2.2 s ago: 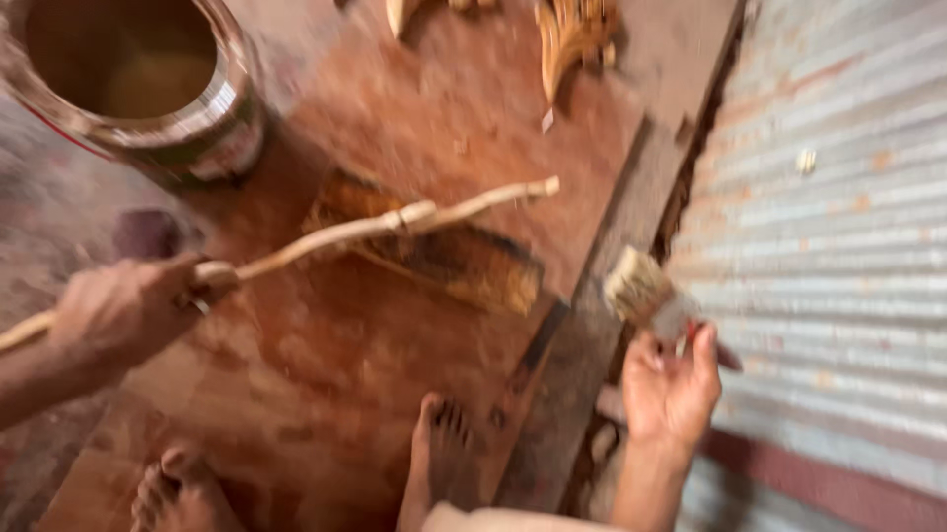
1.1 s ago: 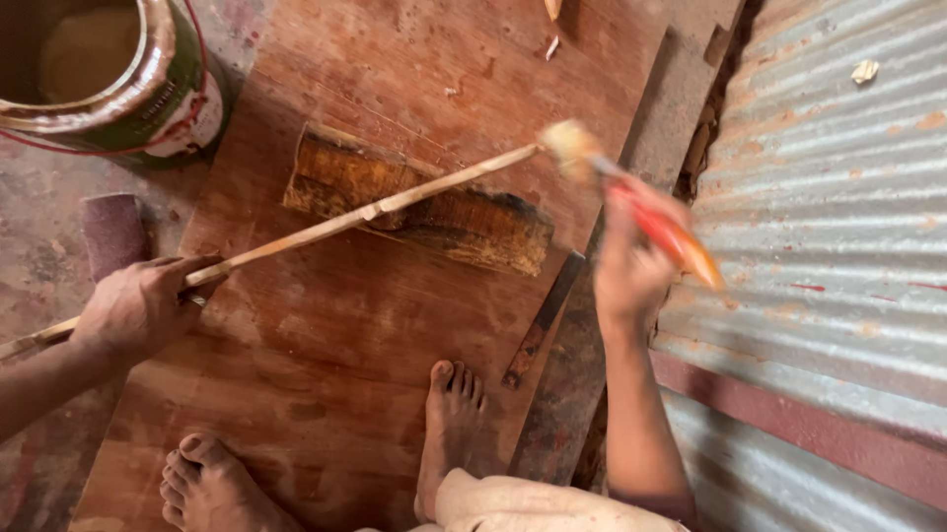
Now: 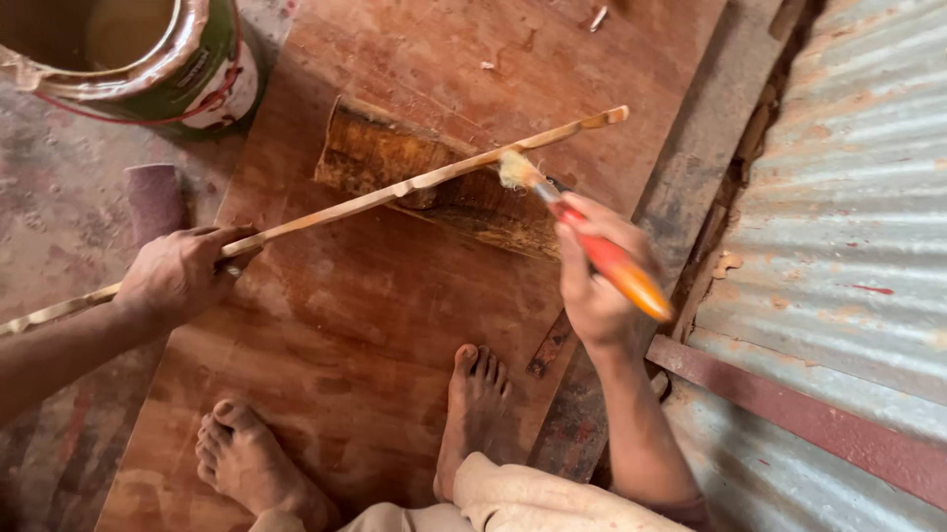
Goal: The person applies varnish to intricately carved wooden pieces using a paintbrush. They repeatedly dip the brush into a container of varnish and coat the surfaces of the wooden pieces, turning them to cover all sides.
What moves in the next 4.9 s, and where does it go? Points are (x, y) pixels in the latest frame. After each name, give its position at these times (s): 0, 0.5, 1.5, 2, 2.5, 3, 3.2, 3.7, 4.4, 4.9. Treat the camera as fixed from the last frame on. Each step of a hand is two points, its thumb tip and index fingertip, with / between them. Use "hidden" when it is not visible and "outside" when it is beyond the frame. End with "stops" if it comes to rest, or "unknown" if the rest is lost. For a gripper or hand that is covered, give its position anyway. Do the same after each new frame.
paintbrush with red-orange handle: (583, 233) (563, 187) (569, 190) (480, 280) (391, 312) (381, 302) (424, 287) (534, 196) (436, 257) (400, 294)
long carved wooden strip: (333, 214) (331, 201) (343, 199) (339, 203) (345, 204) (345, 200) (347, 199) (374, 186) (359, 182) (394, 188)
left hand: (249, 253)/(254, 230) (247, 249)/(250, 225) (252, 247)/(256, 226) (251, 252)/(252, 233) (256, 250)/(258, 230) (257, 248)/(257, 231) (256, 251)/(256, 232) (254, 250)/(254, 230) (244, 247)/(246, 226) (272, 250)/(275, 231)
right hand: (557, 216)/(574, 201) (537, 186)/(547, 178) (568, 191)/(576, 191) (442, 264)/(451, 260) (374, 302)/(372, 294) (363, 295)/(364, 287) (391, 281)/(395, 270) (526, 194)/(540, 197) (428, 268)/(434, 275) (382, 311)/(389, 306)

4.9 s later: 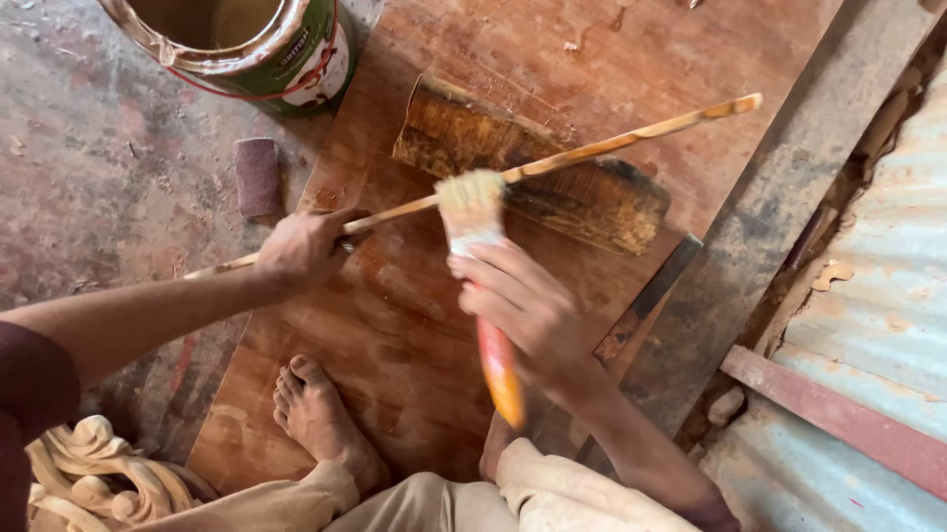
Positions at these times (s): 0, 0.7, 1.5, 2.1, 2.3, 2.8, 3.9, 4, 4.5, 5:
paintbrush with red-orange handle: (485, 293) (544, 258) (461, 280) (507, 274) (660, 230) (501, 232) (490, 242) (512, 255) (494, 246) (545, 312)
long carved wooden strip: (481, 183) (480, 162) (463, 171) (448, 167) (441, 173) (522, 146) (509, 155) (514, 169) (521, 215) (496, 177)
left hand: (364, 235)/(366, 217) (413, 195)/(408, 178) (398, 193)/(405, 165) (388, 195)/(394, 171) (396, 187)/(394, 174) (402, 194)/(401, 166) (371, 207)/(352, 169) (371, 208)/(356, 186) (346, 209)/(350, 165) (353, 217)/(340, 211)
right hand: (467, 308)/(473, 303) (523, 265)/(521, 273) (454, 300)/(461, 301) (493, 251)/(502, 267) (633, 205)/(641, 224) (490, 222)/(503, 223) (480, 254)/(488, 251) (488, 247)/(496, 245) (472, 250)/(477, 249) (527, 313)/(538, 317)

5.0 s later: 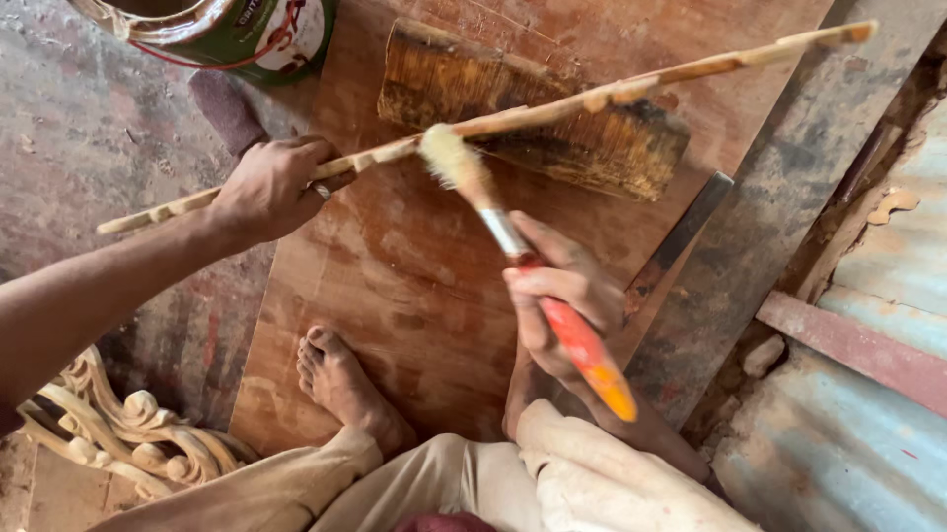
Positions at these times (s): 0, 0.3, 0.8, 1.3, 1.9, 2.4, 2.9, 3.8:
paintbrush with red-orange handle: (528, 270) (549, 261) (516, 248) (507, 240) (412, 258) (424, 283) (430, 303) (364, 283)
long carved wooden strip: (488, 126) (443, 141) (488, 130) (527, 123) (526, 126) (539, 126) (535, 123) (530, 128)
left hand: (338, 180)/(326, 175) (367, 170)/(352, 170) (384, 181)/(367, 188) (378, 188)/(375, 183) (379, 190)/(371, 178) (376, 191)/(375, 180) (339, 218)/(321, 169) (338, 217)/(342, 183)
right hand: (509, 273)/(520, 276) (534, 254)/(541, 260) (498, 229)/(508, 234) (492, 230)/(497, 248) (411, 287)/(421, 284) (418, 311)/(417, 308) (415, 318)/(426, 324) (363, 283)/(358, 283)

